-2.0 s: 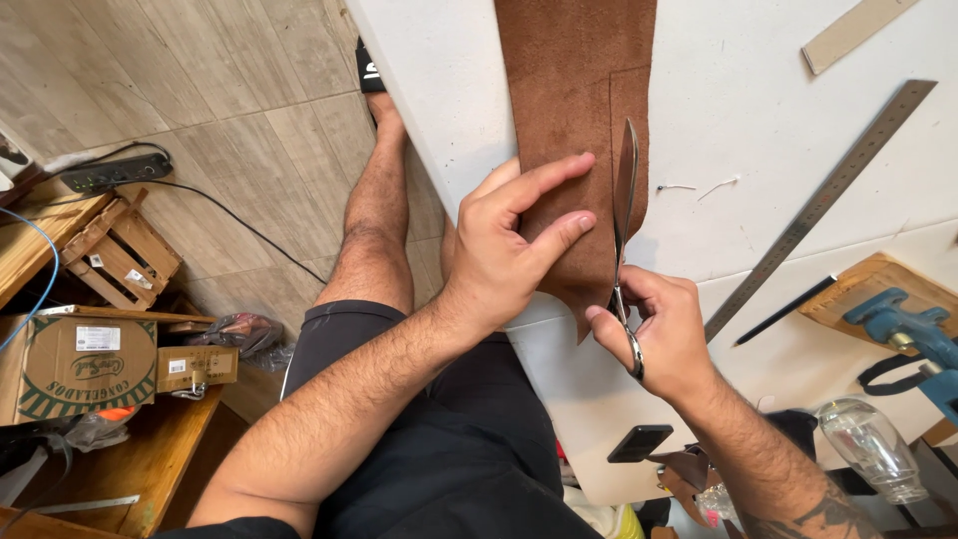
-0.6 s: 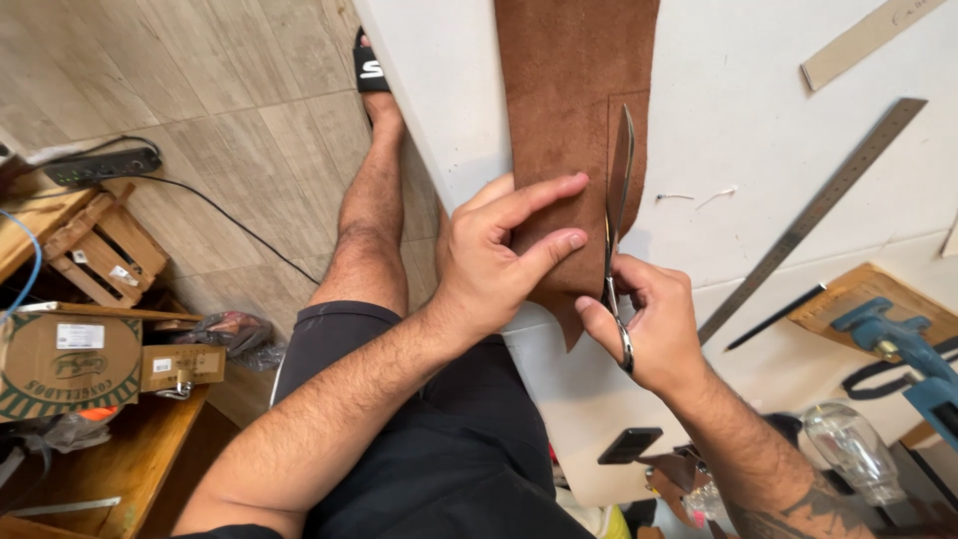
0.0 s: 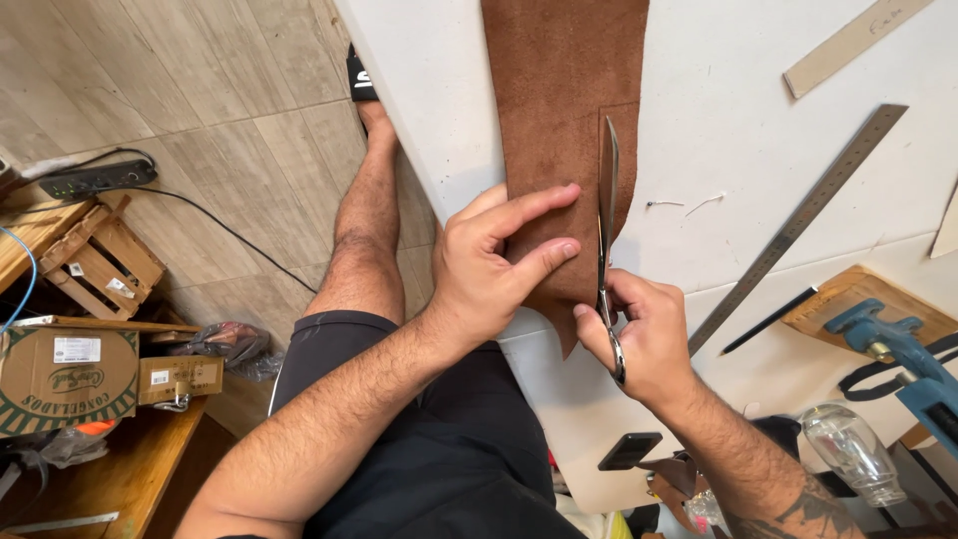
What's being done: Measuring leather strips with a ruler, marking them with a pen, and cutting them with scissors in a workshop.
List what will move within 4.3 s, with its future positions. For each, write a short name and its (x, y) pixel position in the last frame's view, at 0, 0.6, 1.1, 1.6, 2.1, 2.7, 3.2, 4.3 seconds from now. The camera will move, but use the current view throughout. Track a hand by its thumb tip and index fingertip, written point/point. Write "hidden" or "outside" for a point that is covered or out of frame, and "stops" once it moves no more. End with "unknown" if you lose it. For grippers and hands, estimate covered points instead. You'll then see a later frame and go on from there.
large metal scissors: (603, 281) (596, 269) (595, 261) (595, 266) (594, 260) (594, 243) (593, 244) (627, 321)
wide roll of brown leather: (564, 117) (568, 66) (563, 63) (562, 58) (561, 59) (558, 47) (561, 41) outside
left hand: (573, 243)/(568, 190) (567, 204)/(560, 144) (552, 195)/(545, 139) (549, 201)/(542, 146) (547, 200)/(538, 146) (543, 204)/(534, 150) (542, 207)/(535, 152) (458, 192)/(445, 101)
right hand: (584, 305)/(592, 312) (580, 307)/(589, 320) (571, 299)/(578, 298) (575, 299)/(581, 309) (569, 295)/(574, 294) (572, 275)/(574, 282) (566, 280)/(572, 284) (616, 371)/(605, 354)

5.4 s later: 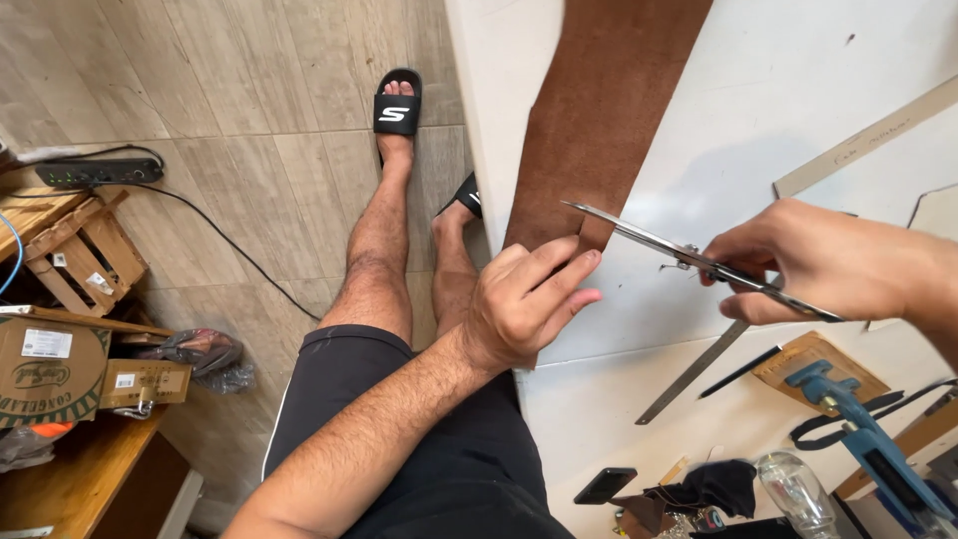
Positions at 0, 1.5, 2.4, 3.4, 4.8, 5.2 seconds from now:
large metal scissors: (689, 258) (632, 267) (632, 267) (631, 269) (618, 262) (646, 239)
wide roll of brown leather: (599, 112) (567, 95) (567, 100) (565, 102) (570, 96) (505, 72)
narrow brown leather strip: (590, 240) (544, 251) stops
left hand: (593, 283)/(588, 254) (530, 278)/(547, 252) (530, 276)/(547, 252) (528, 274)/(546, 250) stops
right hand: (729, 309)/(721, 301) (663, 308)/(680, 309) (665, 306)/(686, 306) (666, 302)/(667, 308) (650, 294)/(660, 293) (653, 284)/(645, 272)

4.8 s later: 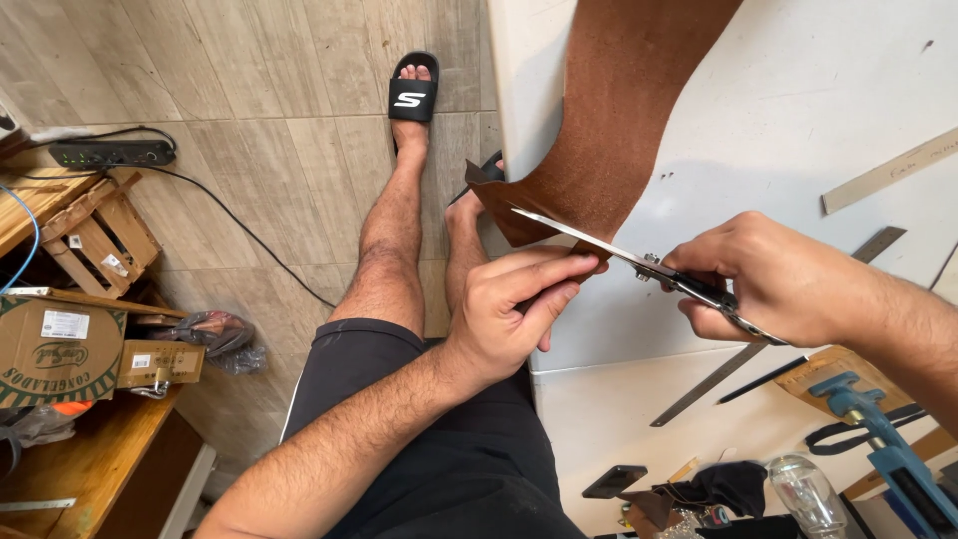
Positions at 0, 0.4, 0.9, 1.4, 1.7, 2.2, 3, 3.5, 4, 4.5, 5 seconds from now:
large metal scissors: (654, 269) (689, 249) (763, 277) (778, 368) (734, 401) (725, 434) outside outside outside outside outside
wide roll of brown leather: (621, 97) (552, 70) (552, 70) outside outside outside outside stops
narrow brown leather strip: (588, 260) (589, 258) (642, 335) (622, 307) (605, 333) (612, 367) outside hidden hidden hidden outside
left hand: (569, 284)/(589, 264) (572, 280)/(594, 258) (649, 341)/(686, 281) outside outside outside outside unknown
right hand: (688, 305)/(699, 304) (694, 297)/(686, 282) (660, 335)/(685, 272) (706, 386)/(723, 357) (677, 417)/(689, 391) (670, 445)/(682, 418) outside outside outside outside outside

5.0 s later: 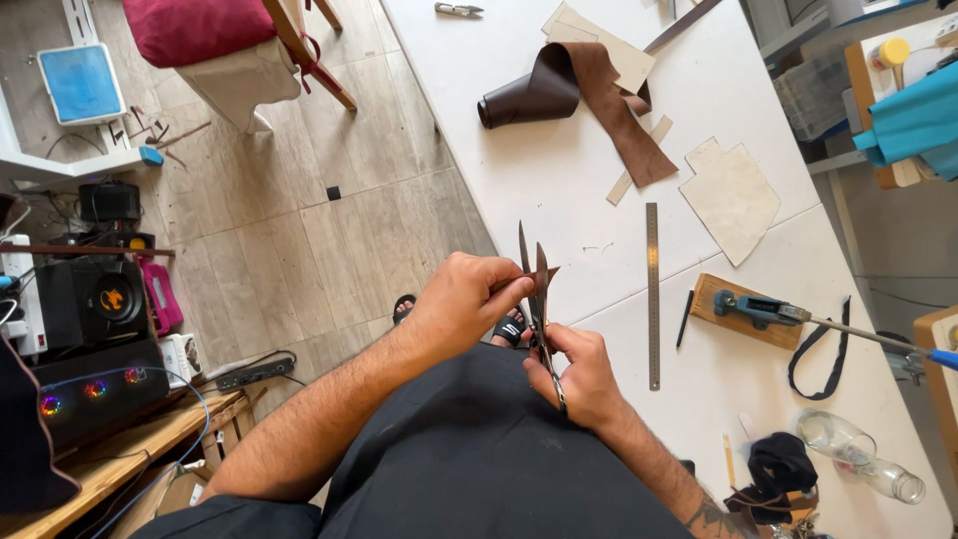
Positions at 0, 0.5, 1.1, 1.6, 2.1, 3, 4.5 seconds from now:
large metal scissors: (537, 322) (539, 325) (542, 331) (545, 332) (553, 333) (622, 338) hidden
narrow brown leather strip: (531, 280) (530, 282) (533, 286) (536, 284) (548, 297) (464, 269) (196, 185)
tiny pointed leather offcut: hidden hidden hidden hidden (566, 290) (577, 217) hidden
left hand: (527, 282)/(521, 295) (525, 284)/(520, 296) (526, 283)/(521, 297) (531, 287)/(528, 298) (541, 299)/(537, 310) (481, 256)/(515, 248) (38, 163)/(73, 145)
right hand: (522, 357)/(526, 346) (525, 359)/(527, 347) (529, 363)/(529, 356) (532, 363)/(532, 357) (534, 361)/(537, 351) (609, 368)/(631, 348) (238, 173)/(262, 183)

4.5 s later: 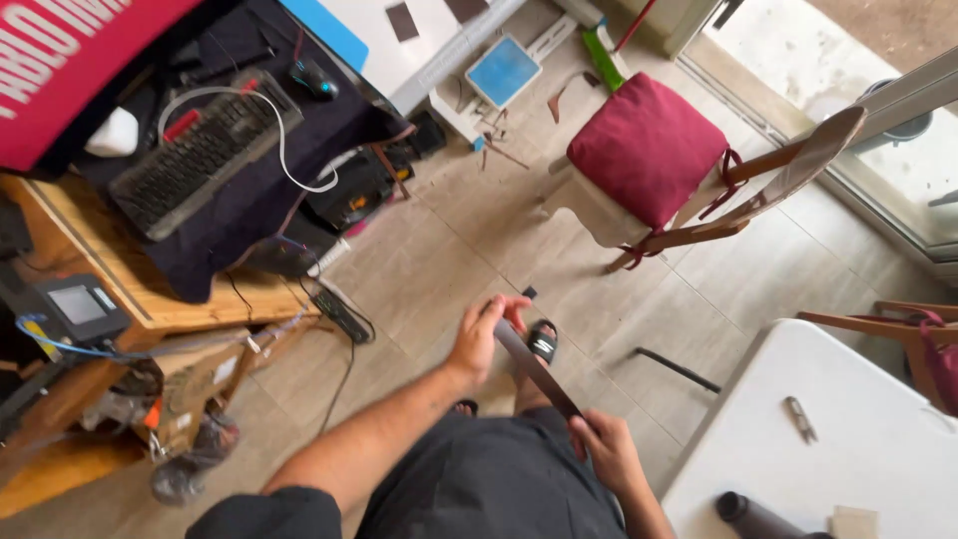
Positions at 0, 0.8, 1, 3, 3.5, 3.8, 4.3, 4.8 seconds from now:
narrow brown leather strip: (536, 371) (463, 77) (435, 45) (415, 3) stops
wooden chair with red cushion: (648, 150) (633, 14) outside hidden (542, 124) (552, 85) (572, 65) (572, 65)
left hand: (502, 296)/(528, 304) (453, 35)/(461, 41) outside (551, 59)/(547, 67) (562, 42)/(562, 58) outside outside outside
right hand: (572, 418)/(576, 444) (629, 98)/(635, 121) (619, 51)/(623, 71) unknown

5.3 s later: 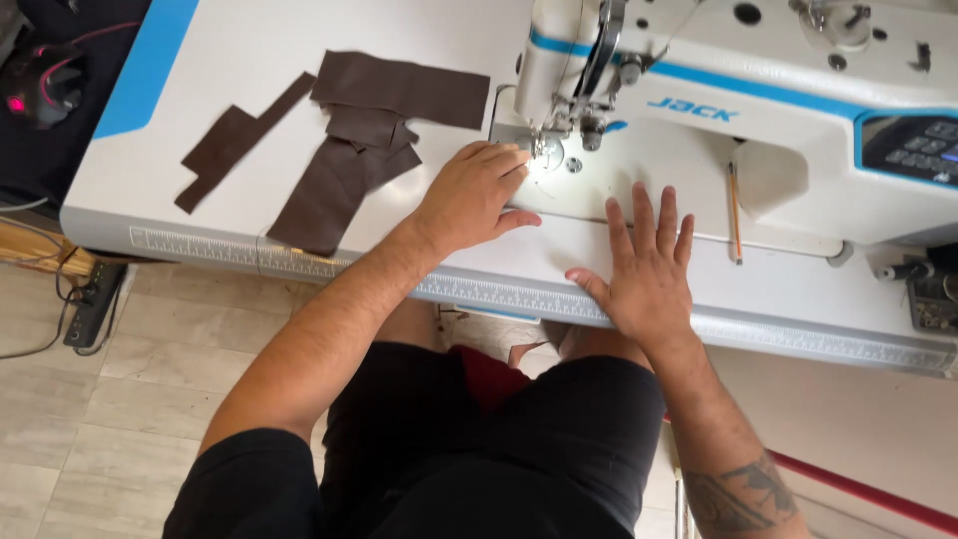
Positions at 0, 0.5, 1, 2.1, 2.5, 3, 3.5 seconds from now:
small rectangular dark brown leather piece: hidden hidden hidden (407, 176) (501, 210) (526, 209) (521, 182)
left hand: (541, 218)/(524, 173) (493, 130)/(502, 110) (501, 175)/(489, 143) (366, 181)/(374, 178) (484, 223)/(500, 213) (541, 262)/(516, 205) (517, 208)/(517, 167)
right hand: (563, 272)/(612, 206) (564, 274)/(610, 210) (579, 260)/(625, 211) (584, 249)/(600, 234) (514, 241)/(506, 226) (546, 257)/(539, 224) (519, 250)/(535, 194)

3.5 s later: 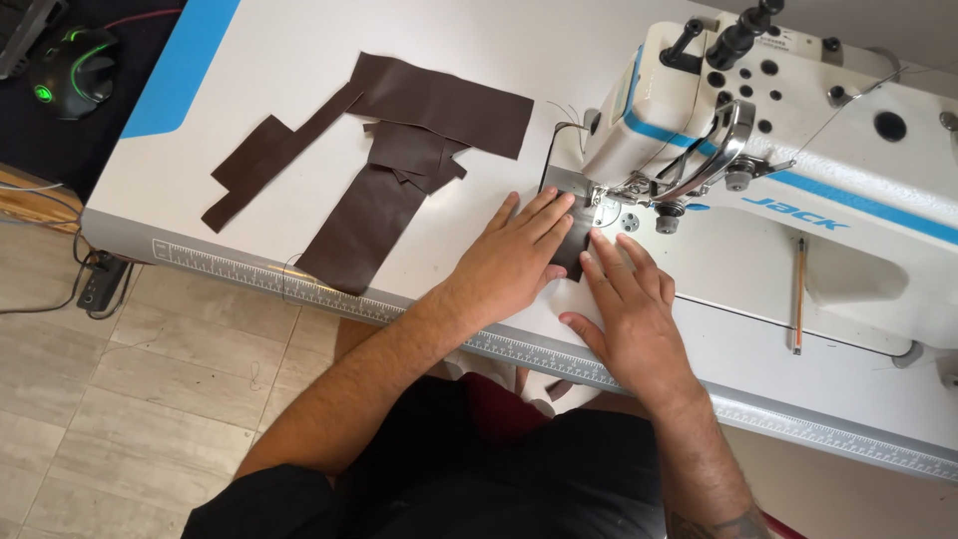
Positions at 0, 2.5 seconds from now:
small rectangular dark brown leather piece: (572, 240) (571, 216)

